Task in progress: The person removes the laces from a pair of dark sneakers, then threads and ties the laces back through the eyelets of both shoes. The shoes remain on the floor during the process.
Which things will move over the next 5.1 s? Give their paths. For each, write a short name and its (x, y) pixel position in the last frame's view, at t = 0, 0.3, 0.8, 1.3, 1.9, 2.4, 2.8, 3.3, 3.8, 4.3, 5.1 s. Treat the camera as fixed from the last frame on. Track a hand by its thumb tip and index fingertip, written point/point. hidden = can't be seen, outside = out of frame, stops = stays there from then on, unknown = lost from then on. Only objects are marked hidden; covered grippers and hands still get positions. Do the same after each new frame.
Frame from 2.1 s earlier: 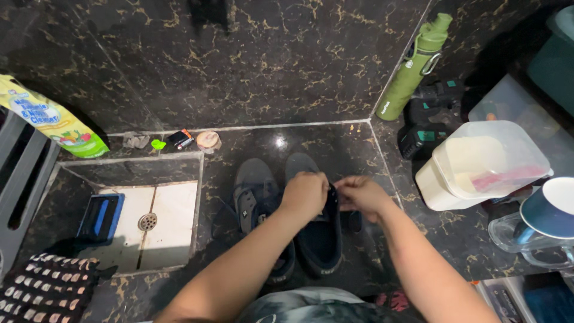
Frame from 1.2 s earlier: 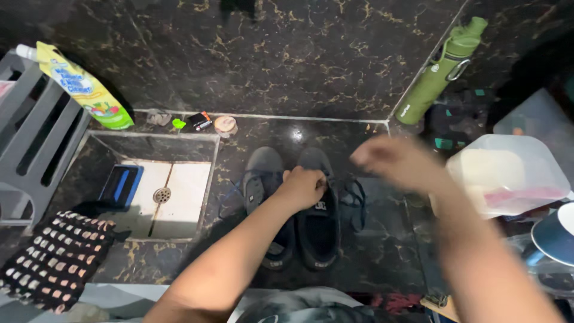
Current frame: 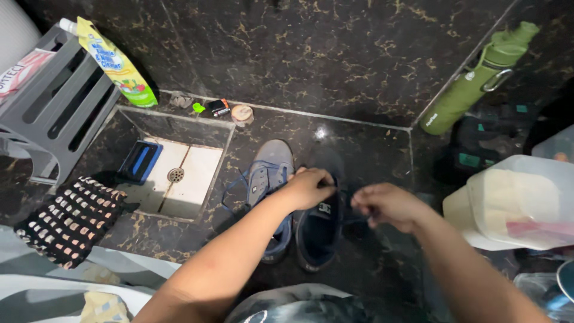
navy blue shoelace: (350, 202) (345, 198) (341, 179) (339, 181) (309, 183) stops
left hand: (332, 192)/(330, 185) (320, 197)/(313, 172) (311, 191)/(306, 181) (308, 187)/(304, 180) (304, 189)/(307, 186) stops
right hand: (361, 199)/(356, 206) (359, 186)/(356, 174) (456, 135)/(446, 120) (498, 98)/(483, 90) (317, 181)/(317, 184) (311, 187)/(313, 184) (310, 189)/(312, 185) (315, 189)/(316, 183) (319, 184)/(318, 182) (316, 188)/(320, 185) (314, 189)/(317, 186)

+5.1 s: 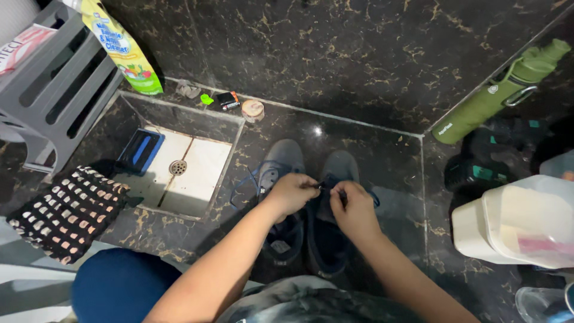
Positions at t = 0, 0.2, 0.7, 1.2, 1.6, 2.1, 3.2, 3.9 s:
dark grey sneaker: (331, 214) (331, 213) (335, 212) (335, 213) (336, 194) (339, 195) (337, 190) (334, 201)
navy blue shoelace: (328, 185) (326, 187) (330, 178) (337, 184) (346, 176) (351, 175) (379, 169) (377, 190)
left hand: (318, 193)/(320, 189) (319, 193)/(320, 190) (295, 155)/(300, 164) (253, 161)/(248, 143) (313, 170)/(313, 172) (308, 165)/(305, 168) (299, 117)/(310, 128) (360, 175)/(371, 171)
right hand: (334, 193)/(337, 189) (332, 193)/(336, 189) (332, 199)/(337, 183) (345, 211)/(357, 198) (358, 188)/(368, 176) (355, 196)/(365, 177) (532, 157)/(490, 167) (350, 184)/(353, 177)

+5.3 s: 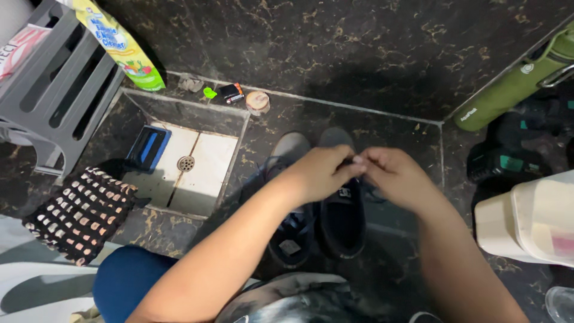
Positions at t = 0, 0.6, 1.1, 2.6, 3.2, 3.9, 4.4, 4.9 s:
dark grey sneaker: (341, 194) (341, 197) (342, 195) (345, 197) (344, 199) (342, 199) (340, 196) (352, 202)
navy blue shoelace: (357, 165) (356, 171) (359, 172) (361, 174) (361, 176) (362, 176) (371, 183) (390, 208)
left hand: (364, 165)/(354, 160) (354, 170)/(350, 170) (353, 172)/(357, 170) (355, 178)/(357, 174) (355, 178)/(358, 174) (356, 182)/(359, 176) (349, 176)/(342, 162) (342, 196)/(338, 170)
right hand: (363, 161)/(362, 172) (367, 180)/(363, 180) (372, 181)/(367, 181) (371, 177)/(365, 180) (370, 179)/(365, 183) (374, 178)/(366, 183) (547, 157)/(536, 155) (528, 176)/(526, 170)

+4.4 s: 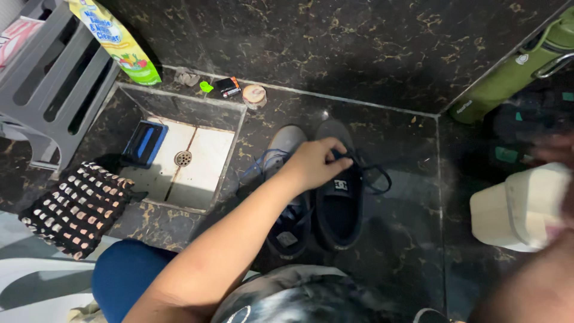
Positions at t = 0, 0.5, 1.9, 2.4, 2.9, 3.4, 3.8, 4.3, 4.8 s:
dark grey sneaker: (338, 185) (350, 192) (345, 194) stops
navy blue shoelace: (370, 172) (389, 198) (364, 188) (361, 183) (368, 189) (386, 186) (353, 180) (329, 174) (328, 171)
left hand: (347, 165)/(341, 152) (341, 186)/(337, 160) (330, 182)/(324, 177) (326, 182)/(323, 175) stops
right hand: (547, 143)/(536, 142) (528, 163)/(526, 157) (520, 195)/(506, 179) (366, 181)/(370, 173) (412, 178)/(407, 186) (555, 203)/(547, 197) (367, 180)/(355, 183) (337, 175)/(339, 181) (332, 180)/(337, 185)

